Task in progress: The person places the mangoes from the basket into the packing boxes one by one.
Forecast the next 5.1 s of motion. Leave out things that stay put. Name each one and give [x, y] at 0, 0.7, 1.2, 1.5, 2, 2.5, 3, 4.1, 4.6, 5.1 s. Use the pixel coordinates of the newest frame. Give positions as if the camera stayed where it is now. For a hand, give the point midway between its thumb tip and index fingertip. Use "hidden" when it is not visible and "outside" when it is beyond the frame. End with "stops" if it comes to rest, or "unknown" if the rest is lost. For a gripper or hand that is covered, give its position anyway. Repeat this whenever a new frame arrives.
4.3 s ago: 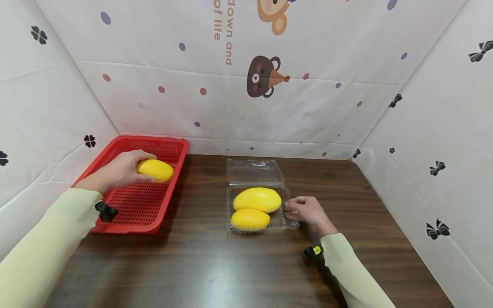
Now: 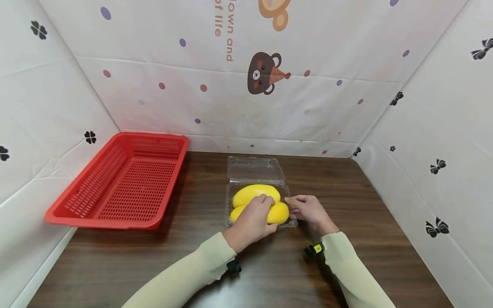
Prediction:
left hand: [277, 217] [278, 214] [276, 215] [276, 214] [274, 213] [274, 214] [271, 211] [228, 182] stops
right hand: [288, 203] [288, 202] [288, 202] [287, 202] [287, 203] [287, 203] [287, 200] [286, 184] stops

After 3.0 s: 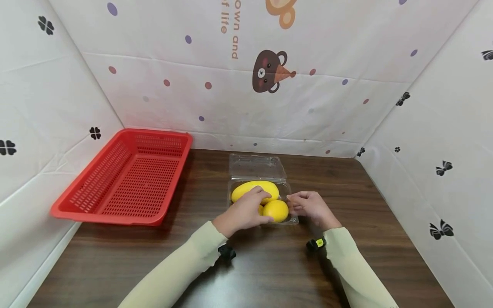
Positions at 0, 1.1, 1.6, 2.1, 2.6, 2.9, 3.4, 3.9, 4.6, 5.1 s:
clear plastic clamshell box: [260, 189] [260, 189] [259, 190] [259, 186] [260, 186] [260, 187] [259, 199] stops
left hand: [274, 210] [232, 181] [230, 179] [230, 179] [230, 179] [230, 179] [230, 180] [229, 180] [227, 194] [228, 209]
right hand: [290, 200] [289, 183] [286, 182] [287, 181] [287, 182] [287, 182] [289, 182] [289, 182] [293, 196] [294, 207]

